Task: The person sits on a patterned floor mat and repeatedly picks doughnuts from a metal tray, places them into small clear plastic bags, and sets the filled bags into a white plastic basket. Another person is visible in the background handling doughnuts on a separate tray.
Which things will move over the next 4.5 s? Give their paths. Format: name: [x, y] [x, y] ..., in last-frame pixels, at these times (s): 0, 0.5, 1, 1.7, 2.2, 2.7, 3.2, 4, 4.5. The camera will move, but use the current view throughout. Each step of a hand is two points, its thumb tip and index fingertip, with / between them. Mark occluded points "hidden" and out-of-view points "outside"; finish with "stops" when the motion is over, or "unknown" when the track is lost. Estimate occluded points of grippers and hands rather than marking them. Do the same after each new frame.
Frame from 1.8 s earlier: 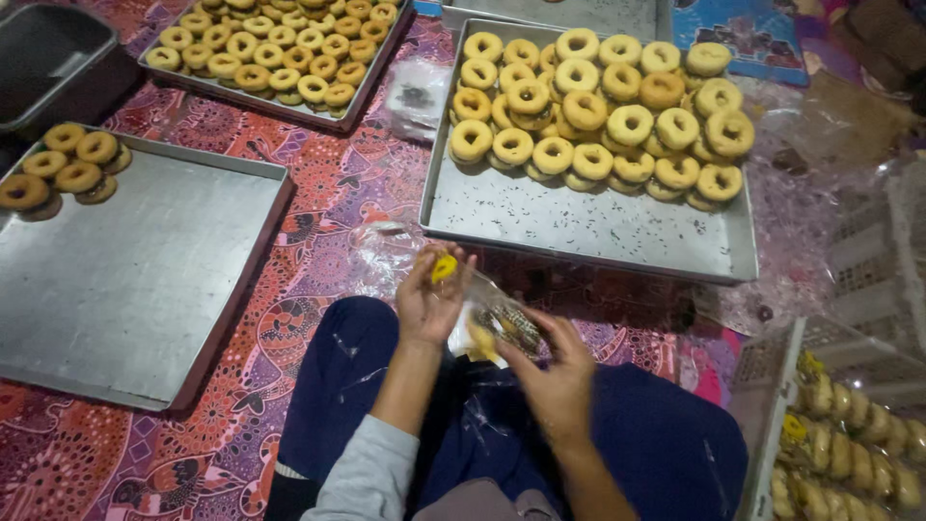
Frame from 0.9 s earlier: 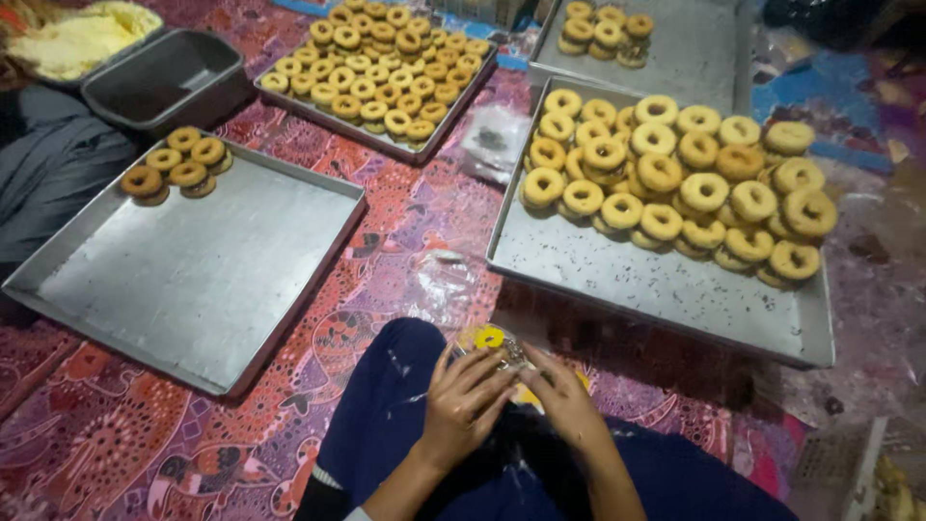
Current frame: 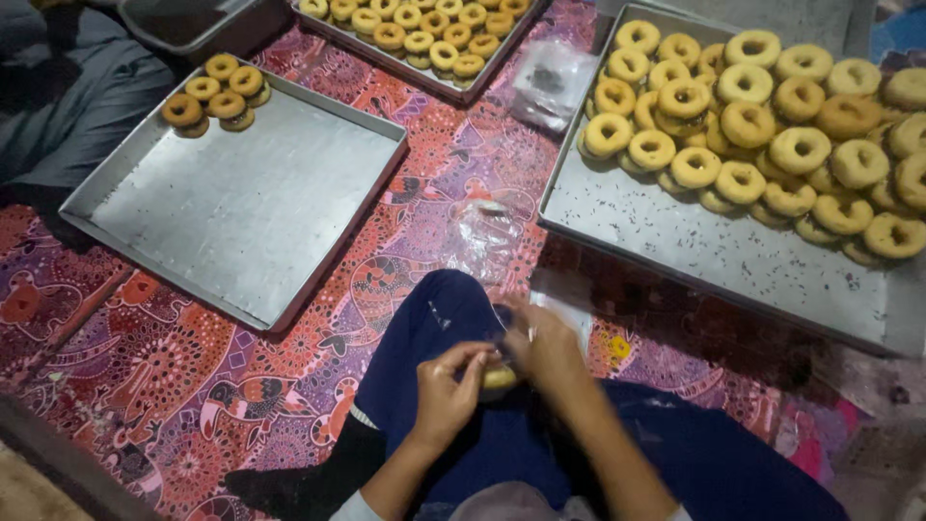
chocolate-sprinkled doughnut: [496, 376] [482, 411] [471, 358] [731, 385] [705, 378] [681, 372] [658, 366] stops
chocolate-sprinkled doughnut: [608, 133] [608, 133] [608, 133] [608, 133] [608, 133] [608, 133] [608, 133] [536, 237] [582, 244]
clear plastic bag with yellow logo: [495, 365] [482, 407] [470, 359] [730, 388] [705, 381] [681, 374] [658, 367] stops
clear plastic bag with yellow logo: hidden hidden hidden hidden [645, 327] [643, 288] [531, 218] [533, 223] [580, 240]
left hand: [481, 356]/[488, 351] [441, 352]/[470, 354] [446, 362]/[442, 378] [660, 343]/[645, 344] [623, 319]/[619, 308] [632, 317]/[635, 305] [520, 212]/[514, 206] [496, 207]/[515, 190] [603, 317]/[577, 278]
right hand: [518, 328]/[514, 295] [511, 371]/[484, 362] [508, 365]/[509, 369] [758, 381]/[737, 377] [648, 341]/[673, 312] [640, 324]/[647, 283] [629, 180]/[634, 177] [540, 266]/[565, 228] [591, 275]/[615, 230]

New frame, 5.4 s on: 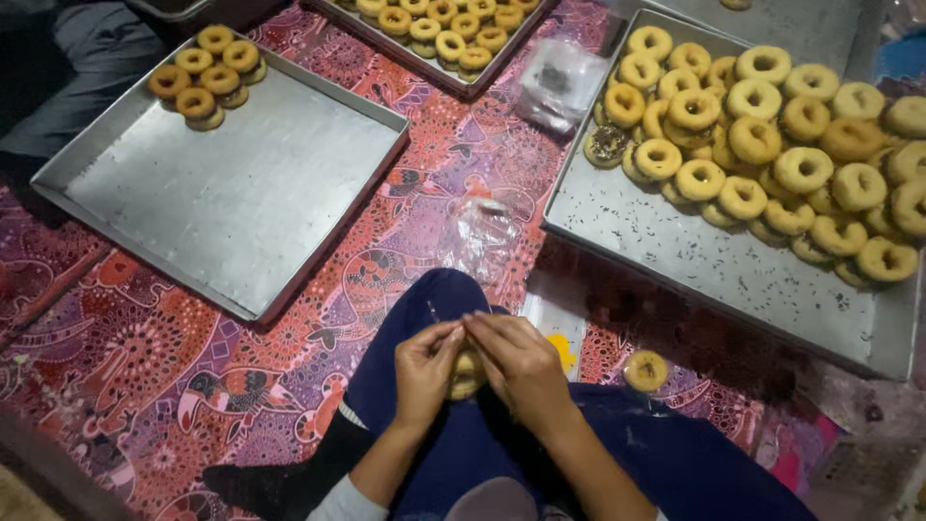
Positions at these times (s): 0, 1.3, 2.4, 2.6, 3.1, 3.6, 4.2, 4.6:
chocolate-sprinkled doughnut: [464, 373] [478, 346] [655, 361] stops
chocolate-sprinkled doughnut: [606, 146] [606, 146] [606, 146] [606, 146] [606, 146] [614, 144] [557, 229] [554, 240]
clear plastic bag with yellow logo: [464, 365] [477, 348] [654, 363] stops
clear plastic bag with yellow logo: hidden hidden [600, 297] [623, 294] [541, 227] [501, 219] [552, 219] [554, 240]
left hand: [459, 337]/[466, 330] [454, 357]/[452, 368] [580, 287]/[578, 254] [606, 300]/[614, 286] [538, 210]/[514, 185] [470, 204]/[487, 198] [559, 229]/[578, 217] [587, 307]/[591, 285]
right hand: [474, 360]/[470, 330] [499, 355]/[506, 365] [606, 315]/[617, 297] [612, 321]/[623, 289] [611, 209]/[610, 205] [596, 167]/[631, 150] [559, 254]/[583, 212] [573, 270]/[581, 225]

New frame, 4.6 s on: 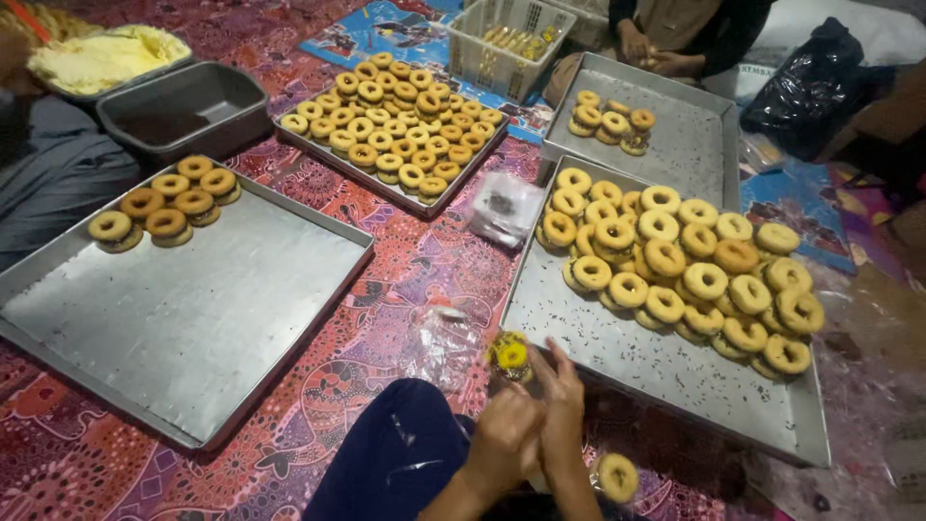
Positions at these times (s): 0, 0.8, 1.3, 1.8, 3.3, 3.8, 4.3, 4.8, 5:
chocolate-sprinkled doughnut: [509, 359] [435, 505] [437, 442] [423, 493] [623, 482] stops
chocolate-sprinkled doughnut: [615, 233] [615, 233] [615, 233] [615, 233] [615, 233] [615, 233] [607, 231] [554, 307] [505, 332]
clear plastic bag with yellow logo: [509, 359] [437, 491] [440, 433] [424, 482] [622, 485] stops
clear plastic bag with yellow logo: hidden hidden hidden hidden [558, 416] [605, 390] [496, 325] [477, 314] [503, 333]
clear plastic bag with yellow logo: hidden hidden hidden hidden hidden [590, 367] [574, 336] stops
left hand: [544, 422]/[546, 401] [429, 457]/[434, 444] [433, 454]/[435, 439] [398, 464]/[406, 463] [536, 402]/[535, 377] [568, 448]/[577, 445] [478, 304]/[480, 303] [444, 309]/[465, 303] [458, 312]/[482, 298]
right hand: [529, 386]/[532, 344] [446, 477]/[441, 455] [451, 490]/[452, 445] [443, 457]/[443, 454] [568, 433]/[577, 410] [592, 397]/[603, 371] [598, 264]/[615, 247] [566, 316]/[573, 296] [506, 364]/[528, 329]

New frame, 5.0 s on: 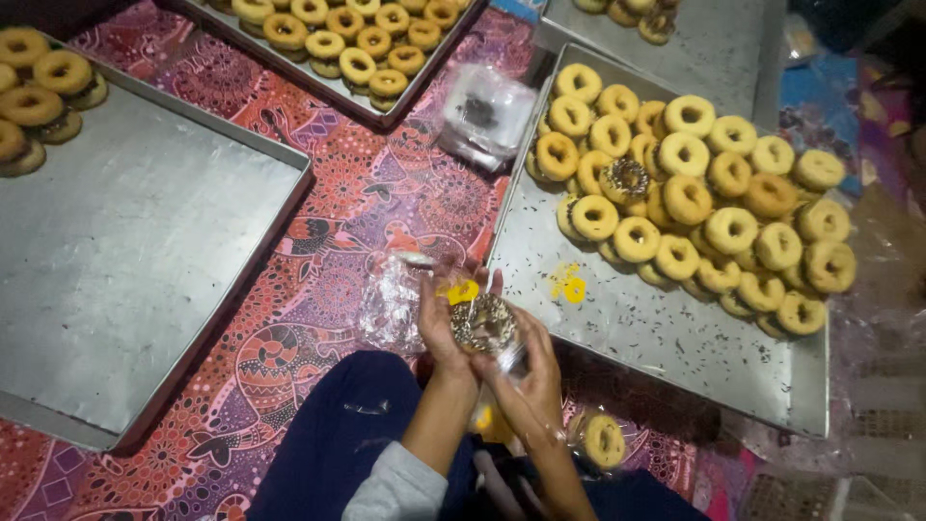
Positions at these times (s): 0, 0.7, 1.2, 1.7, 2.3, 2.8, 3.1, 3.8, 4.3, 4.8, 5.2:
chocolate-sprinkled doughnut: [482, 323] [510, 405] outside outside outside outside [400, 487] [561, 462] [552, 489] stops
clear plastic bag with yellow logo: [477, 313] [504, 373] [402, 495] [407, 490] [402, 498] [408, 499] [398, 469] [555, 462] [552, 492] stops
clear plastic bag with yellow logo: [564, 291] [564, 291] [564, 291] [564, 291] [564, 291] [564, 291] [564, 291] [564, 291] [596, 332] [636, 360] [630, 328]
left hand: [418, 281]/[450, 260] [531, 488]/[531, 445] [389, 466]/[398, 458] [381, 485]/[385, 464] [373, 478]/[382, 479] [379, 494]/[392, 489] [353, 492]/[362, 496] [585, 382]/[590, 365] [622, 318]/[623, 311] [619, 354]/[628, 337] [612, 363]/[601, 321]
right hand: [481, 359]/[511, 310] [508, 394]/[528, 343] [414, 501]/[417, 489] [447, 449]/[443, 413] [439, 463]/[415, 456] [443, 463]/[430, 479] [448, 468]/[447, 476] [577, 447]/[568, 450] [676, 435]/[693, 408] [692, 413]/[704, 393] [622, 377]/[641, 334]

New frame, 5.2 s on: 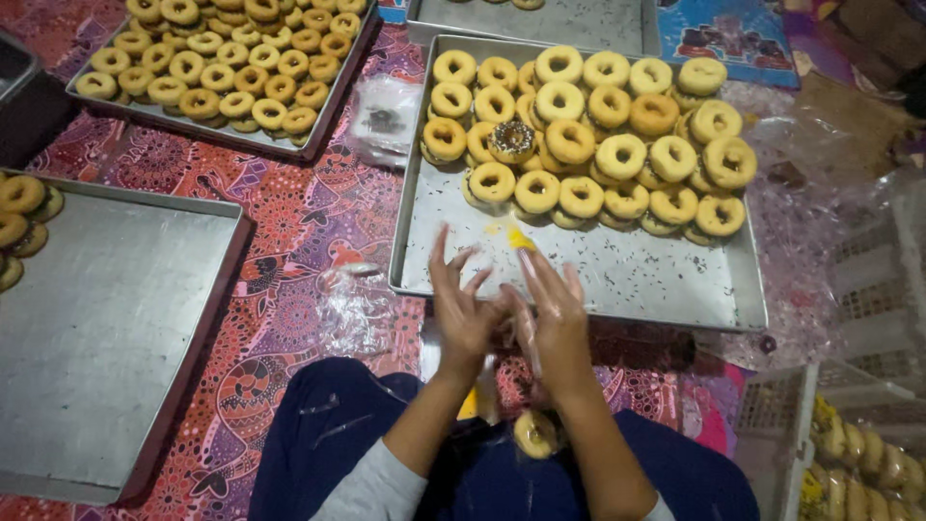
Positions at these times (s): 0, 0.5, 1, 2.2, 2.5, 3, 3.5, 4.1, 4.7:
chocolate-sprinkled doughnut: [512, 142] [507, 144] [449, 262] [345, 469] [350, 464] [358, 456] [362, 420] [508, 408] [532, 424]
clear plastic bag with yellow logo: [518, 258] [406, 231] [400, 242] [347, 445] [351, 475] [355, 444] [361, 417] [507, 411] [532, 426]
left hand: [491, 288]/[466, 255] [362, 212]/[380, 211] [359, 223]/[377, 212] [335, 422]/[348, 416] [354, 429]/[358, 416] [331, 439]/[316, 421] [331, 434]/[343, 444] [466, 381]/[457, 365] [485, 374]/[471, 343]
right hand: [515, 300]/[519, 259] [493, 161]/[534, 121] [456, 284]/[472, 244] [358, 450]/[355, 442] [352, 431]/[331, 405] [386, 443]/[379, 409] [402, 398]/[399, 407] [511, 377]/[512, 373] [489, 353]/[497, 340]

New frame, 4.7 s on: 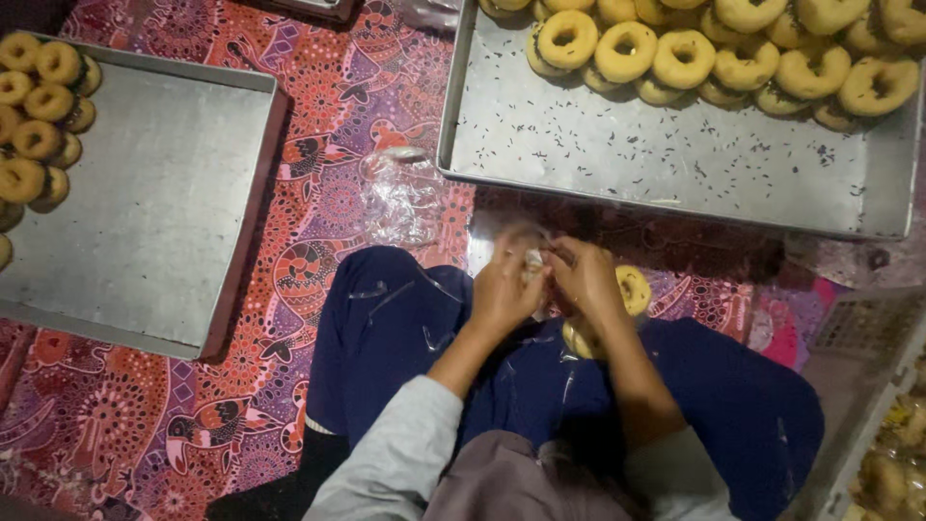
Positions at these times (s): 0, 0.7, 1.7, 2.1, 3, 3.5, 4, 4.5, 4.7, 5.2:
chocolate-sprinkled doughnut: [567, 38] [567, 38] [480, 213] [486, 200] [412, 371] [405, 362] [397, 354] [395, 334] [416, 365] [613, 341]
clear plastic bag with yellow logo: [535, 263] [519, 235] [471, 206] [482, 201] [416, 343] [401, 333] [411, 329] [401, 322] [419, 348] [611, 344]
left hand: [538, 277]/[524, 242] [489, 243]/[462, 201] [433, 177]/[432, 157] [527, 241]/[470, 203] [395, 327]/[409, 322] [413, 342]/[416, 326] [395, 350]/[367, 332] [371, 345]/[373, 357] [386, 346]/[382, 361] [534, 265]/[529, 241]
right hand: [544, 253]/[555, 239] [523, 270]/[516, 241] [482, 242]/[500, 191] [499, 237]/[509, 181] [430, 339]/[431, 332] [413, 336]/[396, 307] [436, 349]/[427, 319] [443, 324]/[446, 329] [453, 336]/[458, 337] [622, 306]/[621, 297]

